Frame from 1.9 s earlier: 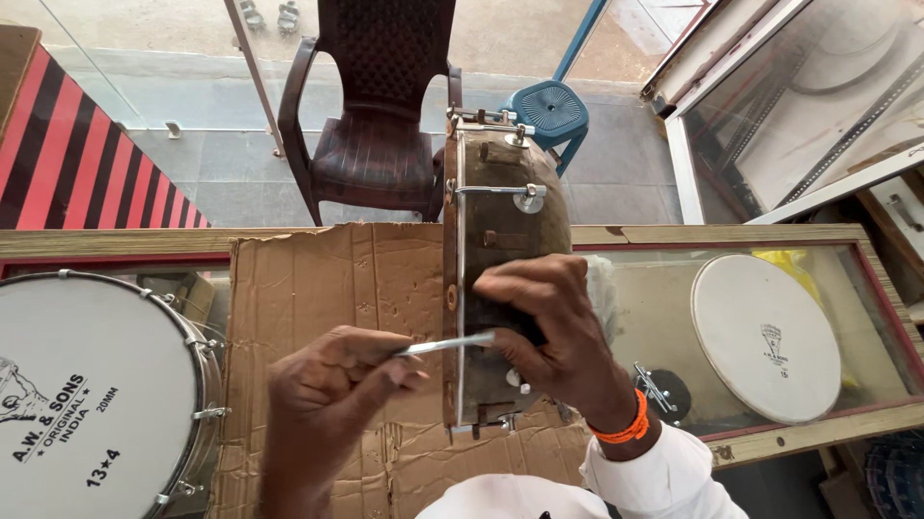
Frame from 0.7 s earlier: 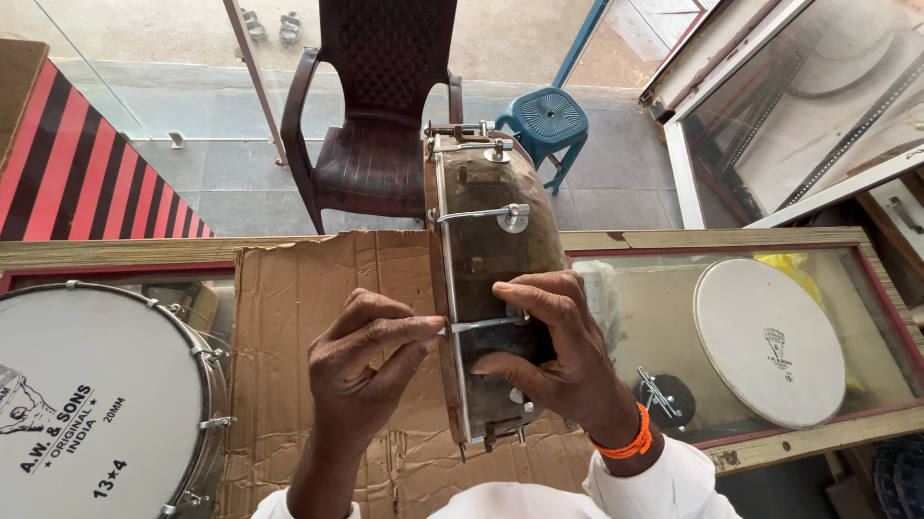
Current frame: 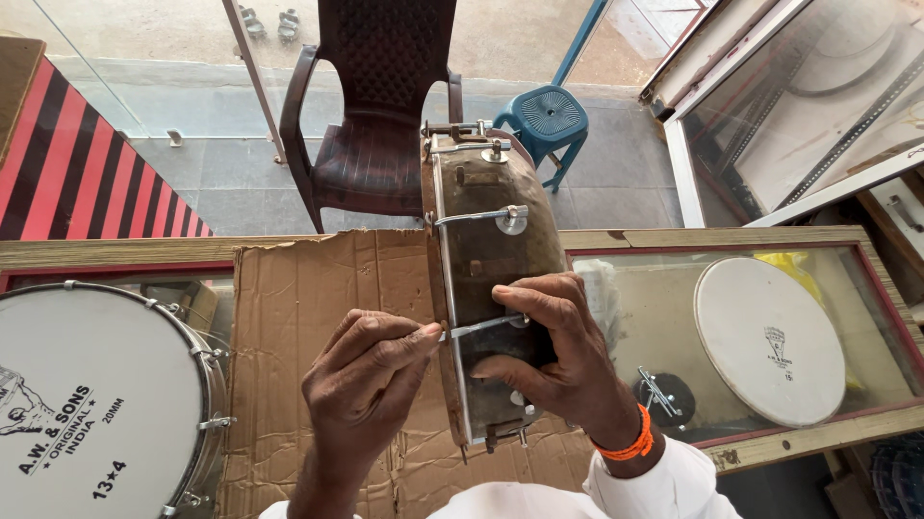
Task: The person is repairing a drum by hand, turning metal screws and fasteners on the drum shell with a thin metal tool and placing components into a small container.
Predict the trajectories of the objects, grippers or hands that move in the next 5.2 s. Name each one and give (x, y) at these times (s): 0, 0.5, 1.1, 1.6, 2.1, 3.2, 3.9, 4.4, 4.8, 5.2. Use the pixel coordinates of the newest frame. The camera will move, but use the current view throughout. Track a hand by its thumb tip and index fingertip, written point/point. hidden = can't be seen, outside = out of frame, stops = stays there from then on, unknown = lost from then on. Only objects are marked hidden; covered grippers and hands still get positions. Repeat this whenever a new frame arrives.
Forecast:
brass bowl-shaped drum: (492, 281) (493, 278) (491, 279) (496, 271) (488, 274) hidden (512, 269) (501, 271) (506, 265) (508, 265)
steel tension rod: (481, 326) (482, 319) (483, 326) (481, 308) (473, 292) hidden (468, 286) (471, 286) (474, 285) (478, 285)
small steel nut: hidden hidden hidden hidden hidden (703, 454) (678, 344) (536, 281) stops
left hand: (434, 338)/(435, 330) (434, 329)/(423, 296) (438, 334)/(437, 320) (434, 318)/(433, 304) (456, 334)/(418, 284) unknown
right hand: (476, 377)/(504, 291) (478, 374)/(504, 292) (478, 371)/(505, 295) (487, 343)/(512, 280) (557, 310)/(569, 219) (704, 450)/(707, 446) (681, 365)/(680, 346) (538, 291)/(550, 278) stops

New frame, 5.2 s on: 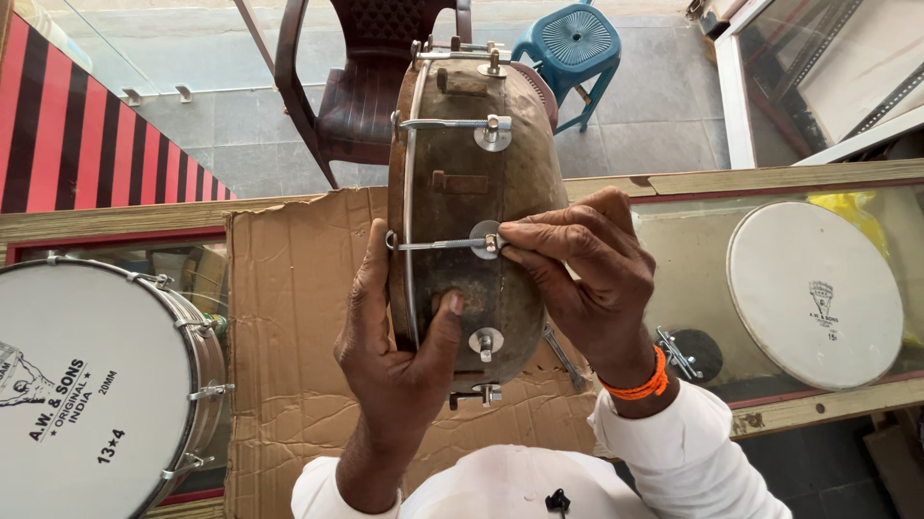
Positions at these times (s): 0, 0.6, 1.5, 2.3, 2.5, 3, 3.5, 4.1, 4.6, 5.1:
brass bowl-shaped drum: (474, 219) (473, 219) (470, 229) (475, 234) (478, 239) (471, 240) (468, 239) (481, 226) (540, 200) (540, 224)
steel tension rod: (440, 244) (439, 241) (438, 241) (444, 240) (444, 240) (436, 240) (435, 242) (464, 215) (558, 156) (548, 77)
small steel nut: (501, 241) (500, 236) (496, 235) (499, 238) (508, 238) (509, 240) (502, 241) (518, 212) (611, 159) hidden
left hand: (454, 293)/(377, 226) (451, 291)/(376, 225) (445, 291)/(375, 224) (461, 292)/(389, 226) (457, 292)/(387, 225) (451, 292)/(383, 227) (450, 292)/(379, 227) (397, 299)/(410, 280) (517, 291)/(500, 292) (510, 226)/(512, 241)
right hand: (504, 247)/(515, 228) (501, 244)/(507, 225) (496, 255)/(504, 215) (503, 251)/(513, 223) (504, 253)/(513, 231) (511, 249)/(519, 234) (518, 260)/(509, 227) (533, 234)/(531, 205) (554, 294)/(575, 272) (584, 218)/(604, 202)

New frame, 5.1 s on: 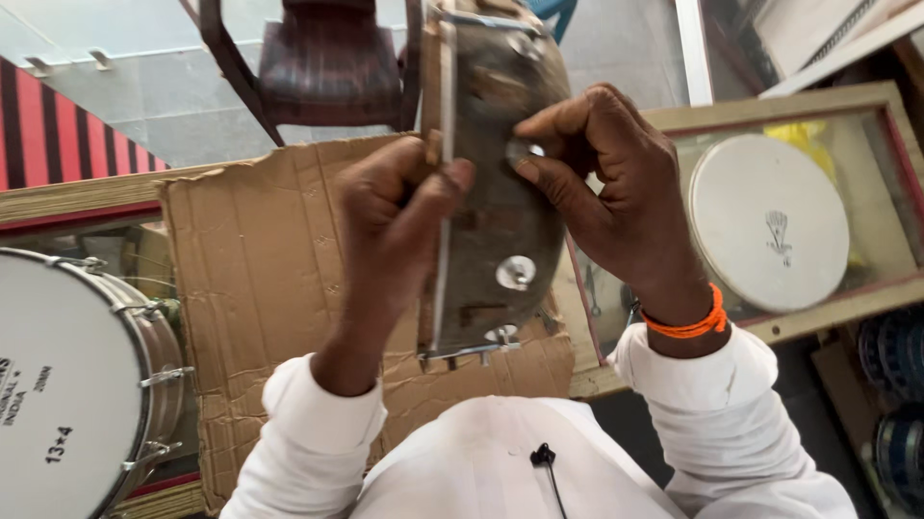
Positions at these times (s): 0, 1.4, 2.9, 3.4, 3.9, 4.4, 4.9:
brass bowl-shaped drum: (491, 180) (468, 200) (452, 207) (451, 208) (444, 211) (444, 209) (453, 208)
steel tension rod: (484, 20) (436, 59) (430, 67) (422, 69) (415, 72) (418, 69) (431, 71)
steel tension rod: hidden (625, 208) (367, 209) (442, 191) (438, 198) (439, 198) (449, 194)
left hand: (460, 185)/(464, 201) (425, 215)/(392, 260) (314, 230)/(313, 209) (388, 215)/(386, 201) (380, 203)/(379, 201) (393, 199)/(384, 194) (399, 211)/(398, 192)
right hand: (535, 171)/(552, 153) (623, 229)/(637, 220) (528, 198)/(489, 146) (575, 197)/(517, 138) (546, 207)/(503, 151) (543, 207)/(502, 152) (563, 208)/(517, 150)

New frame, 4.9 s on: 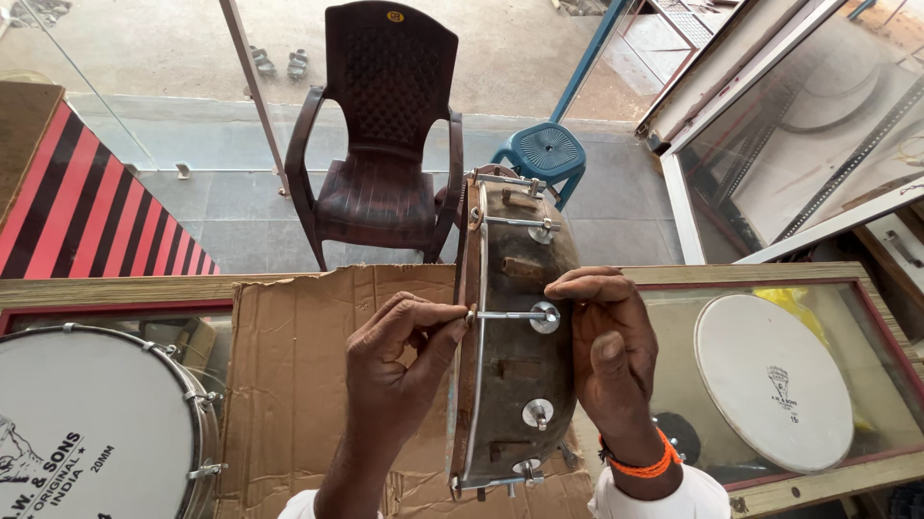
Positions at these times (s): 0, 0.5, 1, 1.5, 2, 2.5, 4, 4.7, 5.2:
brass bowl-shaped drum: (515, 329) (520, 327) (517, 331) (514, 334) (518, 325) (503, 302) (477, 306) (504, 313) (497, 333)
steel tension rod: (511, 222) (514, 219) (521, 223) (515, 226) (511, 220) (495, 214) (457, 207) (481, 211) (477, 222)
small steel nut: (556, 226) (558, 224) (562, 227) (558, 230) (554, 223) (542, 217) (489, 207) (528, 215) (523, 225)
steel tension rod: (507, 314) (509, 316) (513, 318) (510, 321) (502, 315) (472, 321) (417, 320) (462, 309) (460, 316)
small steel nut: hidden hidden hidden hidden hidden hidden (680, 437) (684, 443) (602, 340)
left hand: (461, 324)/(464, 307) (471, 334)/(464, 320) (472, 330)/(463, 322) (464, 304)/(467, 303) (476, 365)/(457, 302) (465, 380)/(429, 310) (456, 386)/(426, 321) (439, 371)/(406, 304) (441, 375)/(410, 308)
right hand: (617, 344)/(569, 286) (628, 347)/(573, 290) (531, 339)/(538, 307) (535, 337)/(543, 301) (633, 330)/(587, 282) (721, 364)/(727, 361) (682, 440)/(684, 439) (675, 441)/(682, 437) (609, 353)/(615, 338)

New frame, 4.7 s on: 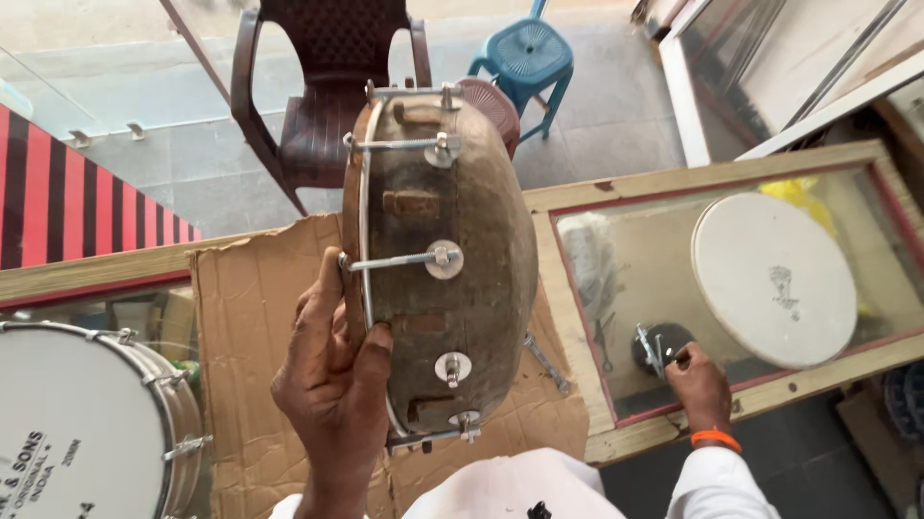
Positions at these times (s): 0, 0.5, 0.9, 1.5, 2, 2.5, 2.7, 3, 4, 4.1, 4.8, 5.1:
brass bowl-shaped drum: (440, 259) (438, 282) (430, 280) (438, 282) (440, 285) (446, 275) (444, 274) (445, 274) (440, 271) (437, 272) (437, 273) (448, 278)
steel tension rod: (396, 144) (398, 158) (394, 155) (403, 158) (401, 157) (415, 165) (417, 165) (414, 164) (405, 172) (401, 175) (401, 173) (410, 170)
small steel nut: (452, 141) (452, 155) (447, 151) (458, 156) (449, 155) (463, 161) (465, 163) (462, 162) (455, 168) (450, 174) (450, 171) (461, 168)
steel tension rod: (391, 261) (395, 269) (395, 263) (407, 267) (409, 267) (420, 270) (421, 272) (420, 269) (402, 276) (398, 279) (396, 279) (411, 276)
small steel nut: (679, 359) (571, 272) (471, 259) (471, 262) (467, 263) (474, 267) (473, 267) (478, 260) (467, 268) stops
left hand: (374, 333)/(323, 265) (382, 334)/(336, 267) (379, 331)/(332, 261) (391, 332)/(346, 263) (392, 338)/(350, 267) (398, 341)/(363, 265) (397, 342)/(361, 266) (398, 338)/(358, 265) (384, 330)/(343, 275) (382, 330)/(341, 275) (382, 334)/(338, 276) (393, 336)/(348, 276)
right hand: (669, 359)/(677, 354) (580, 284)/(585, 267) (477, 265)/(478, 247) (472, 270)/(478, 251) (472, 266)/(470, 249) (475, 279)/(475, 249) (477, 264)/(479, 255) (473, 281)/(487, 237) (464, 271)/(477, 255) (467, 291)/(481, 249) (470, 299)/(477, 250) (472, 277)/(473, 242)

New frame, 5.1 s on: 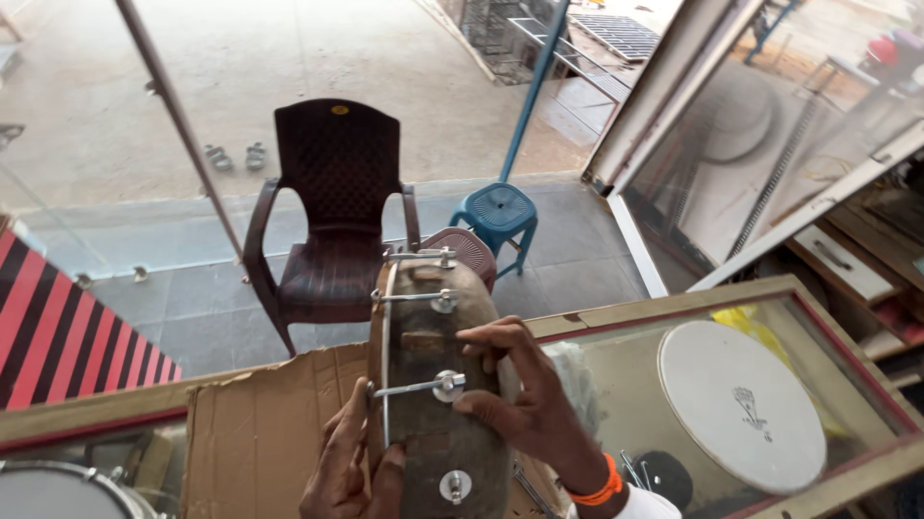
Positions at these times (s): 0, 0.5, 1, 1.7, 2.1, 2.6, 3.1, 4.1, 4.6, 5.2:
brass bowl-shaped drum: (440, 389) (431, 393) (430, 393) (435, 393) (435, 397) (437, 385) (438, 377) (456, 355) (456, 381) (480, 372)
steel tension rod: (411, 297) (406, 294) (404, 296) (409, 295) (408, 295) (411, 293) (419, 297) (444, 298) (431, 279) (471, 281)
small steel nut: (452, 296) (447, 291) (445, 294) (448, 292) (446, 294) (448, 293) (455, 296) (480, 298) (471, 278) (504, 282)
steel tension rod: (409, 388) (409, 382) (406, 385) (410, 383) (415, 381) (420, 377) (426, 379) (440, 383) (431, 368) (446, 362)
small steel nut: (459, 381) (455, 376) (448, 381) (449, 378) (466, 371) (468, 371) (485, 363) (493, 370) (559, 385) (730, 489)
left hand: (390, 445)/(354, 388) (386, 450)/(355, 381) (385, 451)/(354, 383) (388, 447)/(356, 379) (391, 451)/(364, 373) (397, 452)/(370, 372) (403, 452)/(377, 375) (417, 434)/(389, 373) (414, 432)/(389, 362) (438, 415)/(412, 374)
right hand: (464, 385)/(464, 356) (454, 387)/(462, 372) (450, 382)/(451, 372) (450, 390)/(447, 368) (470, 378)/(466, 368) (475, 376)/(471, 356) (493, 372)/(488, 363) (495, 372)/(500, 357) (564, 397)/(562, 376) (730, 492)/(731, 481)

